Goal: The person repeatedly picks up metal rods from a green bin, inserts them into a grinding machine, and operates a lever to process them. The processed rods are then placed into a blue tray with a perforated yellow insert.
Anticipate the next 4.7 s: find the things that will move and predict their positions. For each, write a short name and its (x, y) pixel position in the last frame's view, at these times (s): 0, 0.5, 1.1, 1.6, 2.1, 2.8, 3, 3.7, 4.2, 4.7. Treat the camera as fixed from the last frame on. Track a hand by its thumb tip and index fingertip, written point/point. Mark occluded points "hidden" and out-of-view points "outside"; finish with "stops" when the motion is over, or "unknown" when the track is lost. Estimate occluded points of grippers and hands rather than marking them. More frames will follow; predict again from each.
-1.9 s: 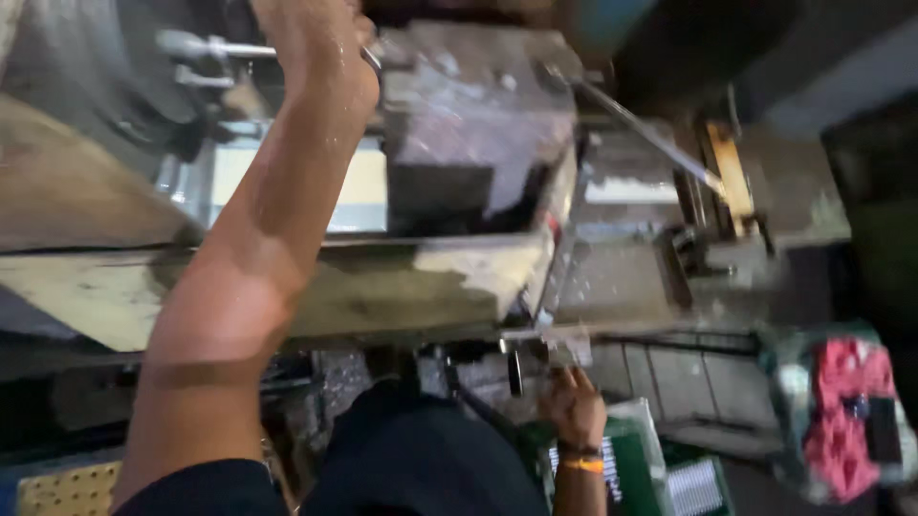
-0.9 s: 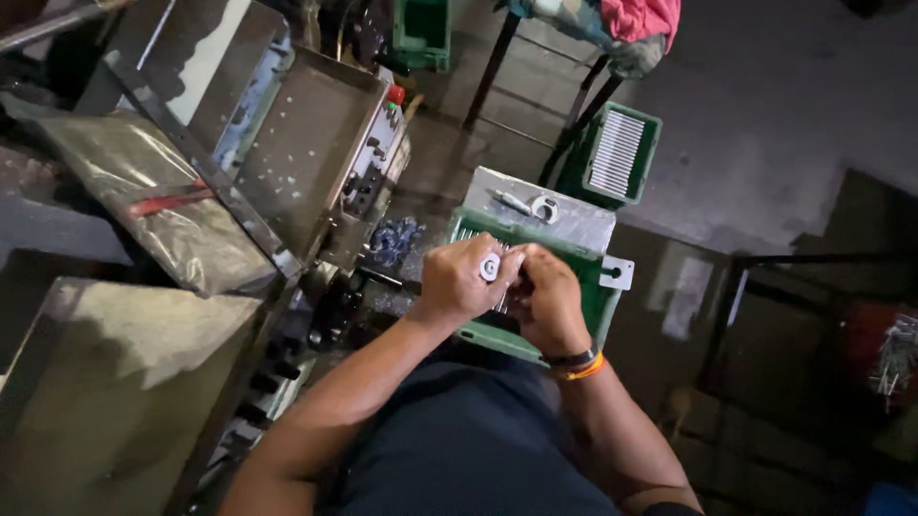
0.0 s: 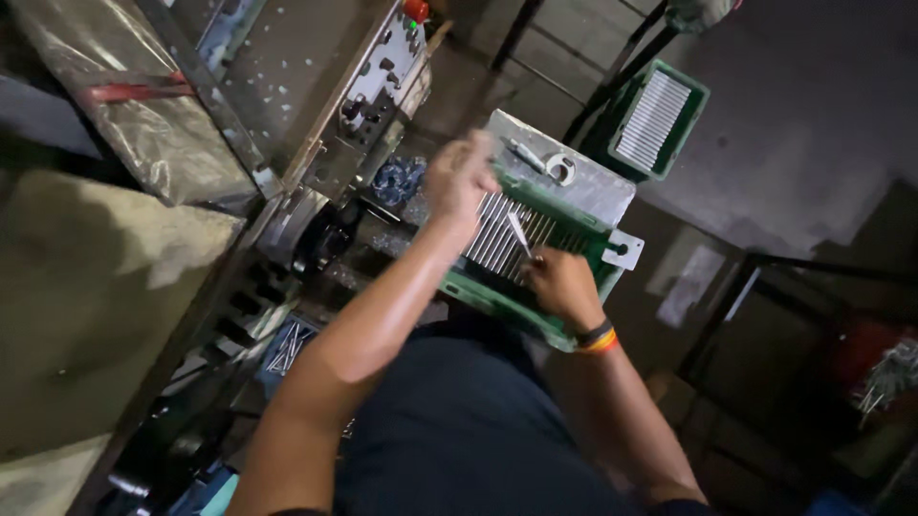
steel rod: hidden hidden outside outside (260, 504) outside hidden hidden hidden hidden
small metal ring clamp: (462, 301) (362, 433) outside outside outside (246, 508) outside hidden hidden hidden
left hand: (480, 140)/(480, 146) (217, 346)/(242, 359) outside outside outside (218, 504)/(254, 513) (214, 510)/outside outside (141, 514)/(157, 505) outside
right hand: (530, 264)/(533, 260) (536, 241)/(544, 239) (226, 505)/(221, 505) outside (260, 470)/(262, 466) (208, 495)/(228, 485) (225, 477)/(252, 468) (236, 449)/(248, 433) (357, 216)/(375, 201) (386, 232)/(398, 224)

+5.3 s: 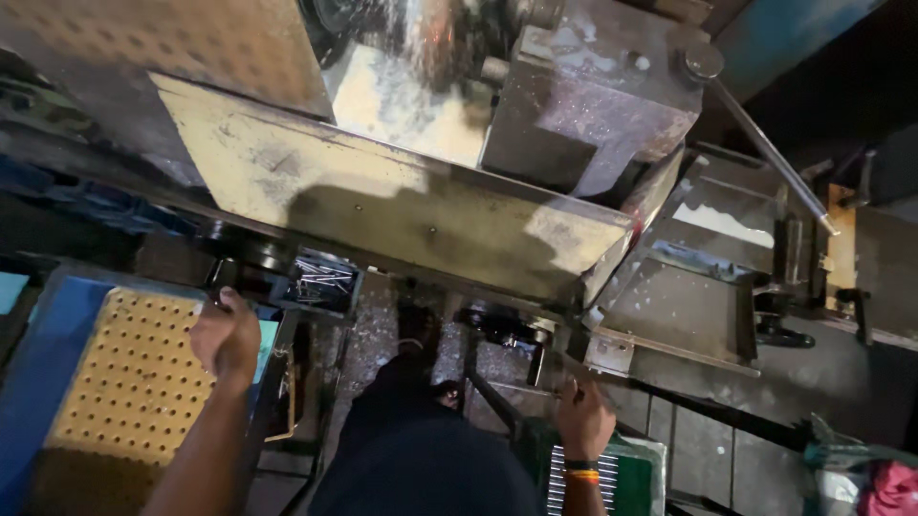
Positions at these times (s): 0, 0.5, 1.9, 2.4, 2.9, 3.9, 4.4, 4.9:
steel rod: hidden hidden hidden (464, 42) (456, 39) outside outside outside
steel rod: hidden hidden outside outside (417, 16) (435, 12) hidden hidden
small metal ring clamp: hidden hidden outside outside outside (381, 2) (375, 31) (511, 180)
long steel tailstock lever: (775, 155) (775, 155) (775, 155) (775, 155) (738, 171) (761, 172) (782, 190) (782, 190)
left hand: (226, 290)/(224, 309) (230, 292)/(228, 305) (218, 248)/(229, 268) outside (435, 2)/(445, 9) outside (394, 37)/(396, 20) outside
right hand: (571, 381)/(577, 384) (569, 389)/(575, 396) (587, 374)/(592, 393) (574, 282)/(573, 274) (746, 220)/(771, 213) (743, 231)/(807, 219) (717, 295)/(744, 264) (577, 392)/(582, 384)

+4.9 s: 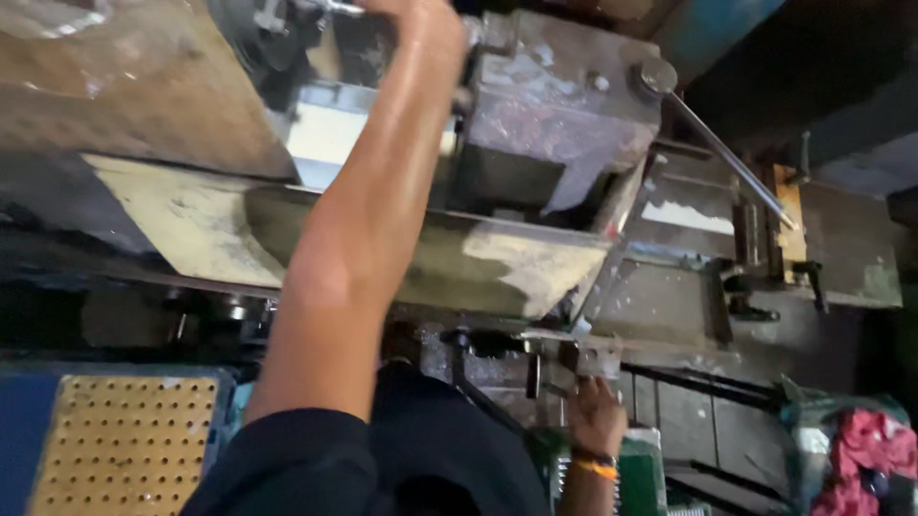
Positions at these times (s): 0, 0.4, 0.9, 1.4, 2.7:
small metal ring clamp: (486, 202) (706, 397) (687, 493) (700, 458) hidden
left hand: outside (734, 422)/(711, 403) (709, 510)/(678, 488) (715, 465)/(701, 465) outside/(268, 505)
right hand: (577, 391)/(581, 381) (638, 437)/(633, 430) (670, 500)/(663, 515) (669, 515)/outside (526, 429)/(532, 413)

